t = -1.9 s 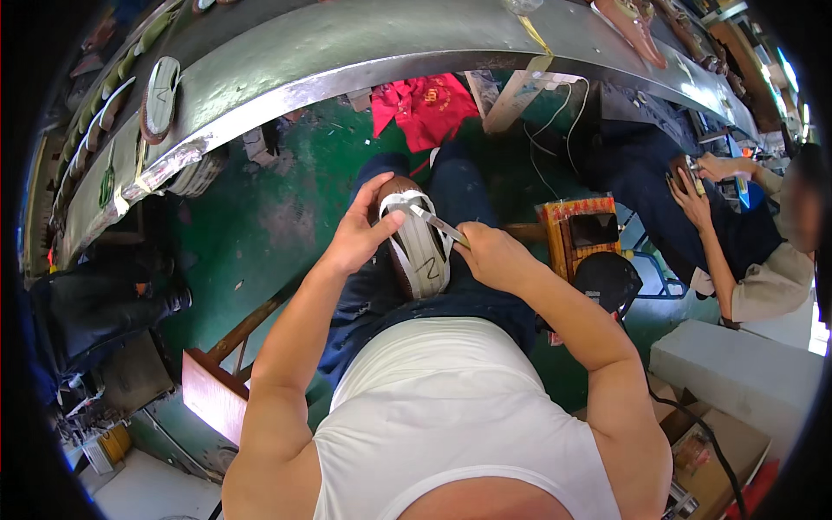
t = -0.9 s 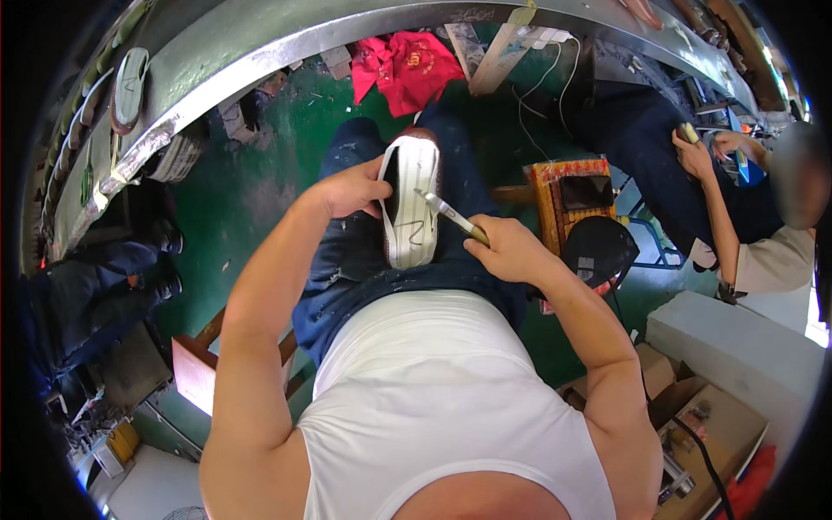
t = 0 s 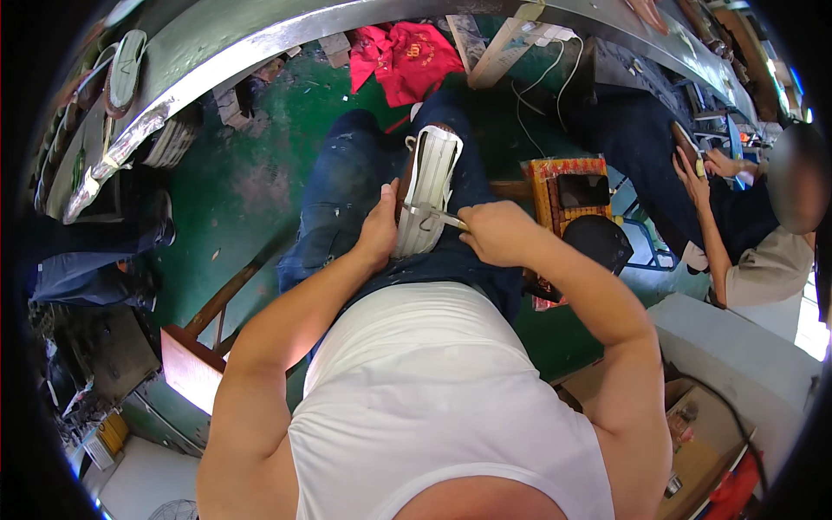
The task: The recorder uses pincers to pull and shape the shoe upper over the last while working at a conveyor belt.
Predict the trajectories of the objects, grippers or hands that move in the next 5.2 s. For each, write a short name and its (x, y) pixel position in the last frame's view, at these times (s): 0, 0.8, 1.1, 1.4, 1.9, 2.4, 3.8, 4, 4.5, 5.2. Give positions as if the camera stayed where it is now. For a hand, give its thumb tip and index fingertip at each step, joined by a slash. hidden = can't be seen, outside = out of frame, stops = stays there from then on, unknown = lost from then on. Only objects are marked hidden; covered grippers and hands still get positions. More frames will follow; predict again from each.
metal lasting pincers: (446, 218) (463, 199) (480, 170) (455, 178) (682, 16) (519, 146) (465, 190) (436, 187) (433, 195) (463, 196)
brown shoe with white insole: (426, 192) (431, 185) (430, 188) (424, 189) (388, 159) (398, 182) (429, 199) (411, 203) stops
left hand: (395, 188)/(404, 181) (412, 200)/(411, 169) (420, 208)/(426, 173) (416, 228)/(406, 172) (369, 166)/(397, 88) (393, 196)/(387, 166) (403, 179)/(400, 182) (387, 165)/(411, 174) (401, 163)/(411, 156) (413, 157)/(417, 160)
right hand: (467, 238)/(473, 228) (482, 218)/(486, 205) (483, 201)/(489, 200) (461, 195)/(474, 197) (712, 33)/outside (519, 180)/(510, 175) (468, 213)/(481, 221) (446, 206)/(463, 205) (435, 217)/(441, 227) (468, 213)/(456, 223)

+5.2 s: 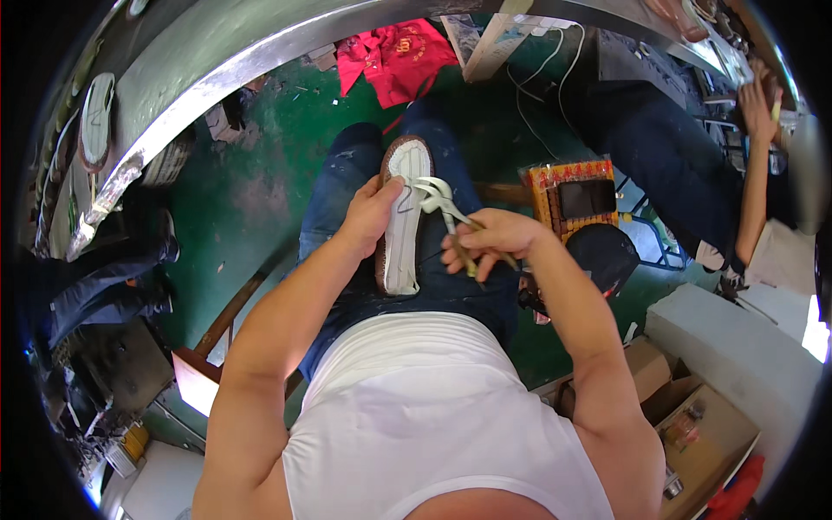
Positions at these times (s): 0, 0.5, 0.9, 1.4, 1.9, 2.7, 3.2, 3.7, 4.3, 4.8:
metal lasting pincers: (455, 218) (428, 171) (433, 240) (437, 242) (442, 260) (468, 224) (449, 214) (452, 180) (461, 166) (450, 172)
brown shoe with white insole: (404, 216) (407, 221) (404, 215) (407, 214) (413, 213) (381, 216) outside outside stops
left hand: (400, 177)/(406, 177) (419, 186)/(412, 181) (413, 185)/(414, 181) (405, 209)/(395, 175) (398, 229)/(373, 192) (365, 243)/(368, 204) outside outside outside (153, 22)/(154, 37)
right hand: (459, 238)/(448, 246) (430, 185)/(453, 193) (448, 258)/(466, 254) (450, 265)/(466, 260) (452, 269)/(473, 274) (468, 237)/(465, 250) (458, 217)/(448, 237) (460, 176)/(446, 200) (465, 148)/(449, 174) (456, 169)/(443, 198)

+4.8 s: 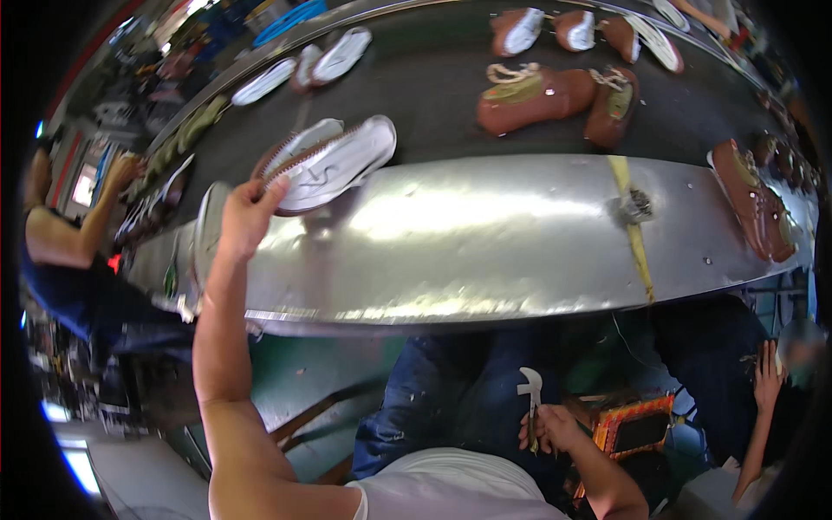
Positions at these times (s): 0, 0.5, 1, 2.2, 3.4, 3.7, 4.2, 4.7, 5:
metal lasting pincers: (534, 406) (526, 434) (524, 433) (490, 474) (481, 450) (473, 424) (497, 403) stops
brown shoe with white insole: (208, 231) (223, 222) (335, 385) (451, 460) (444, 446) (447, 445) (461, 442) (454, 450) (453, 436)
brown shoe with white insole: (331, 166) (296, 259) stops
brown shoe with white insole: (296, 147) (257, 236) stops
left hand: (284, 181)/(285, 191) (216, 230)/(206, 240) (336, 410)/(341, 378) (446, 441)/(449, 396) (438, 411)/(439, 386) (438, 421)/(439, 385) (431, 429)/(433, 408) (425, 439)/(428, 428) (395, 401)/(403, 409)
right hand: (539, 407)/(522, 424) (532, 434)/(516, 446) (529, 433)/(515, 444) (484, 500)/(479, 488) (483, 477)/(491, 469) (472, 447)/(483, 440) (480, 441)/(479, 422) (478, 446)/(472, 430) (476, 434)/(472, 424)

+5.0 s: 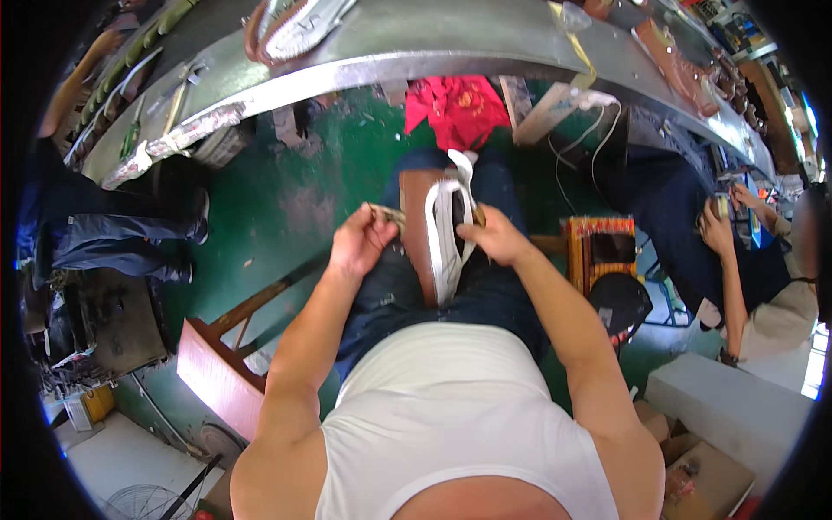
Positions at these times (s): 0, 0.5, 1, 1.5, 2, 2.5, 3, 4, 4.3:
metal lasting pincers: (469, 192) (500, 206) (514, 212) (496, 264) (482, 255) (499, 226) (496, 206) (533, 240) (524, 241)
brown shoe with white insole: (433, 237) (458, 234) (472, 233) (470, 236) (467, 229) (476, 226) (474, 229) (472, 188) (460, 225)
left hand: (368, 204)/(377, 210) (428, 177)/(425, 162) (458, 231)/(444, 207) (453, 262)/(454, 219) (432, 209)/(440, 217) (456, 220)/(453, 199) (472, 245)/(475, 208) (486, 159)/(465, 119) (456, 236)/(447, 195)
right hand: (458, 230)/(451, 220) (479, 234)/(478, 220) (488, 235)/(488, 228) (516, 281)/(513, 257) (491, 276)/(497, 268) (514, 247)/(517, 232) (499, 220)/(508, 225) (529, 252)/(521, 254) (521, 273)/(519, 261)

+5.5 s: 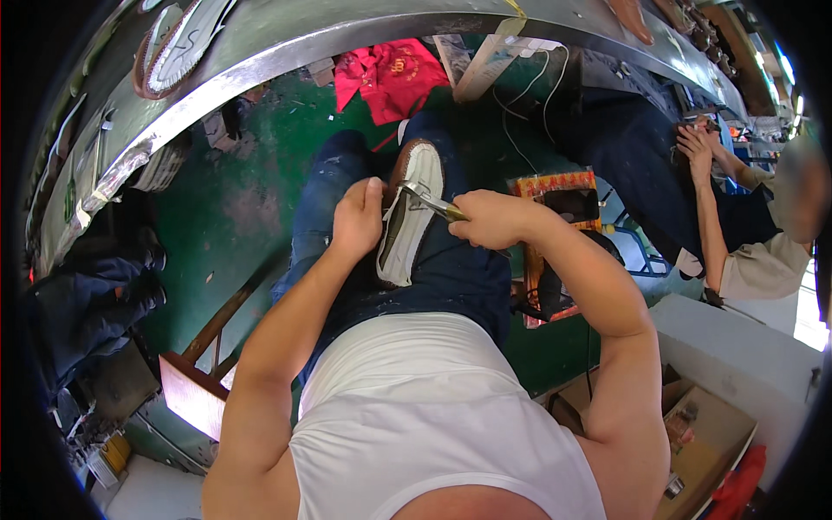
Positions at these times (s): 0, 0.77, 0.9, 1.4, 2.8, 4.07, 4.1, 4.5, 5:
metal lasting pincers: (439, 207) (459, 217) (477, 199) (449, 187) (437, 266) (457, 205) (457, 204) (451, 200) (448, 195)
brown shoe with white insole: (408, 212) (410, 210) (408, 211) (403, 213) (415, 211) (351, 57) (346, 25) outside outside
left hand: (378, 183)/(380, 184) (416, 183)/(411, 175) (416, 184)/(408, 175) (418, 191)/(408, 183) (415, 217)/(391, 178) (324, 84)/(333, 63) (318, 36)/(329, 27) outside outside
right hand: (452, 229)/(467, 226) (476, 237)/(461, 240) (480, 217)/(475, 224) (454, 201)/(467, 217) (455, 283)/(467, 273) (462, 212)/(456, 228) (461, 210)/(454, 226) (458, 205)/(446, 220) (455, 201)/(443, 217)

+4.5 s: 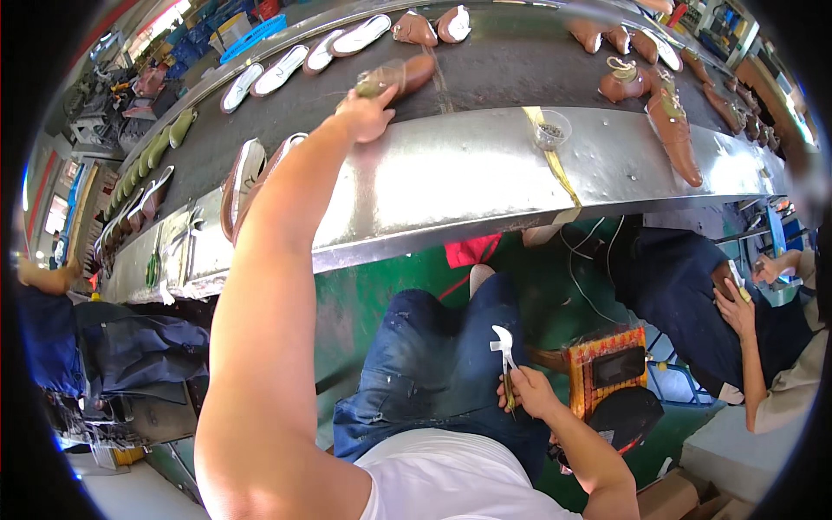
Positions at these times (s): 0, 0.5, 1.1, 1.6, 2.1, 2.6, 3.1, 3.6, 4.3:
metal lasting pincers: (507, 364) (505, 360) (483, 399) (467, 390) (465, 383) (477, 364) (500, 376) (479, 406) (500, 378)
brown shoe with white insole: (285, 153) (275, 194) (433, 394) (437, 398) (437, 392) (437, 391) (463, 384) (463, 380) (472, 378)
left hand: (388, 112)/(385, 90) (306, 136)/(304, 136) (429, 359)/(427, 331) (427, 365)/(428, 337) (425, 356)/(427, 333) (424, 383)/(434, 346) (449, 416)/(442, 368) (439, 376)/(447, 364) (460, 390)/(462, 361)
right hand: (512, 370)/(501, 381) (510, 367)/(498, 378) (488, 428)/(484, 417) (469, 415)/(473, 421) (476, 406)/(484, 399) (465, 397)/(484, 385) (497, 401)/(505, 393) (498, 425)/(502, 412) (519, 394)/(527, 385)

